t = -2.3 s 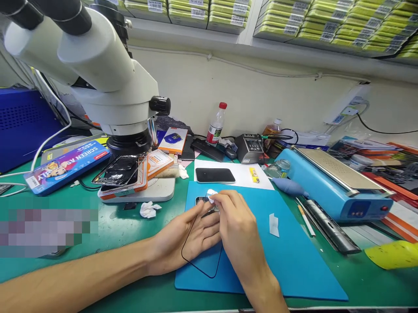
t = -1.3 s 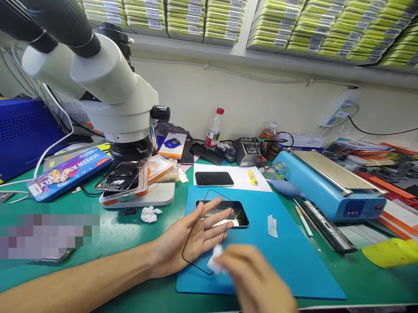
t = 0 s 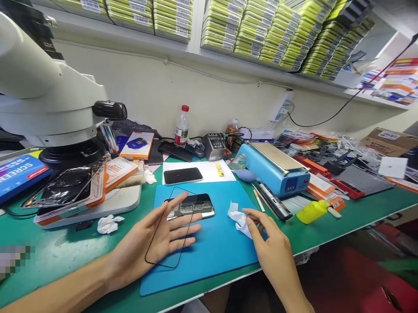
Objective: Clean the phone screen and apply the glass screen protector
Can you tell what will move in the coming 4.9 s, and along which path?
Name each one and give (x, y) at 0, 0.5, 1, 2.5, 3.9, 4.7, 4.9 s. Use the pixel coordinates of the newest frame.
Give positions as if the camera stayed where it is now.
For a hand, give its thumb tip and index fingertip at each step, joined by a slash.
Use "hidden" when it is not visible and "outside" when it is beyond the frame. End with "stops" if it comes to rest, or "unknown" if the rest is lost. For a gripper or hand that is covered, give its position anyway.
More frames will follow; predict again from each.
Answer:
black-edged glass screen protector: (170, 229) (171, 226) (175, 225) (172, 225) (173, 228) (173, 240) (172, 241)
yellow squeeze bottle: (313, 211) (313, 211) hidden (207, 230) (204, 233) (233, 230) (262, 235)
left hand: (167, 198)/(182, 195) (164, 198)/(184, 192) (166, 197)/(186, 188) (164, 196)/(190, 195) (164, 196)/(190, 199) (167, 200)/(196, 210) (169, 203)/(194, 209)
right hand: (250, 215)/(244, 208) (305, 208)/(329, 207) unknown

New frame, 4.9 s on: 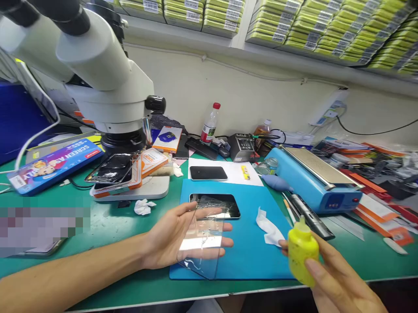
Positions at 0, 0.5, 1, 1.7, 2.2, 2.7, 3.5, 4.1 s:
black-edged glass screen protector: (201, 237) (193, 242) (194, 240) (197, 237) (197, 242) (199, 233) stops
white cleaning wipe: (269, 229) (269, 229) (269, 229) (269, 229) (271, 215) (287, 217) (204, 215) (212, 205)
yellow squeeze bottle: (302, 254) (360, 244) (351, 236) stops
black smartphone with silver edges: (214, 207) (214, 207) (214, 207) (216, 197) stops
left hand: (200, 200)/(223, 210) (203, 206)/(220, 211) (201, 202)/(221, 209) (205, 202)/(227, 215) (202, 202)/(217, 206) (201, 198)/(212, 196) (200, 198)/(220, 204) (201, 200)/(222, 205)
right hand: (305, 253)/(300, 228) (359, 239)/(378, 237) (294, 242)/(295, 220) (225, 205)/(224, 179) (274, 227)/(270, 227) (290, 225)/(284, 225) (213, 230)/(202, 223) (218, 217)/(210, 208)

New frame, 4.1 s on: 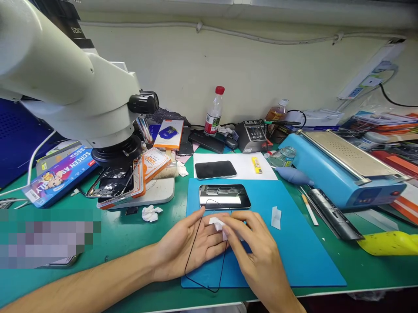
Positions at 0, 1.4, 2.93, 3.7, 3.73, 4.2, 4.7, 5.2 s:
black-edged glass screen protector: (209, 248) (207, 246) (207, 248) (209, 245) (209, 245) (209, 242) (207, 235) (203, 225)
white cleaning wipe: (218, 226) (219, 220) (205, 204) (207, 231) (206, 228) (187, 263) (236, 269) (206, 240)
left hand: (208, 207)/(232, 214) (208, 206)/(232, 213) (209, 206)/(224, 204) (205, 204)/(217, 197) (204, 204)/(216, 197) (204, 202)/(216, 194) (201, 199)/(218, 198) (197, 195)/(205, 188)
right hand: (228, 228)/(218, 219) (226, 215)/(219, 211) (214, 217)/(202, 210) (221, 245)/(206, 235) (222, 239)/(208, 230) (199, 279)/(185, 264) (247, 276)/(234, 263) (204, 261)/(196, 244)

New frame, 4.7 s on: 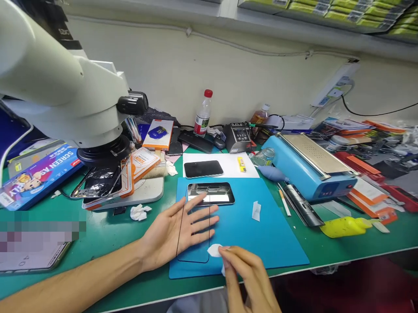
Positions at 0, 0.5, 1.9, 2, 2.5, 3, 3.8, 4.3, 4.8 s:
black-edged glass screen protector: (194, 229) (191, 220) (191, 219) (191, 219) (191, 220) (195, 225) (189, 231) (194, 234) (194, 236)
white cleaning wipe: (216, 252) (189, 234) (177, 247) (181, 250) (176, 248) (212, 201) (189, 200) (186, 241) (231, 234)
left hand: (189, 196)/(206, 194) (186, 192)/(194, 186) (183, 190)/(196, 185) (184, 190)/(197, 185) (184, 190)/(198, 186) (190, 194)/(209, 191) (189, 196)/(212, 196) (191, 197)/(211, 195) (191, 198)/(210, 193)
right hand: (227, 260)/(217, 250) (191, 252)/(184, 237) (185, 247)/(176, 243) (190, 248)/(182, 244) (186, 246)/(175, 245) (215, 193)/(211, 193) (191, 202)/(185, 202) (188, 246)/(179, 246) unknown

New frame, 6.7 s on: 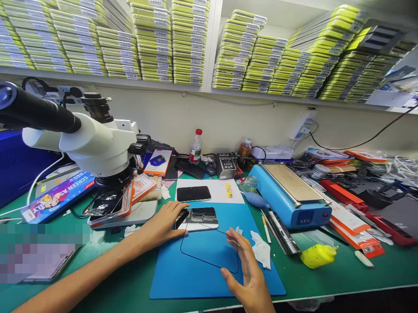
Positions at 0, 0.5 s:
black-edged glass screen protector: (210, 247) (198, 254)
black smartphone with silver edges: (197, 219) (190, 247)
left hand: (188, 234)/(191, 207) (170, 274)/(180, 222)
right hand: (227, 261)/(231, 231) (214, 266)/(218, 232)

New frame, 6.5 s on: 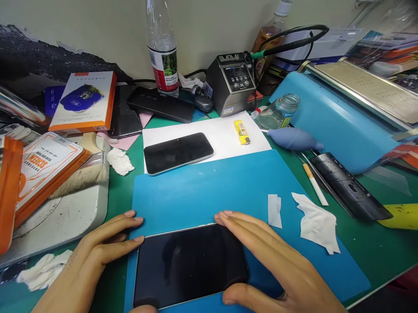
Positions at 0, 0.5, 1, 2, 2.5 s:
black-edged glass screen protector: (191, 265) (191, 266) (192, 264) (182, 271) (186, 277)
black smartphone with silver edges: (191, 267) (191, 268) (192, 265) (183, 273) (187, 279)
right hand: (225, 279)/(219, 215) (223, 278)/(216, 215) (228, 278)/(219, 214) (219, 274)/(210, 218) (222, 281)/(209, 226)

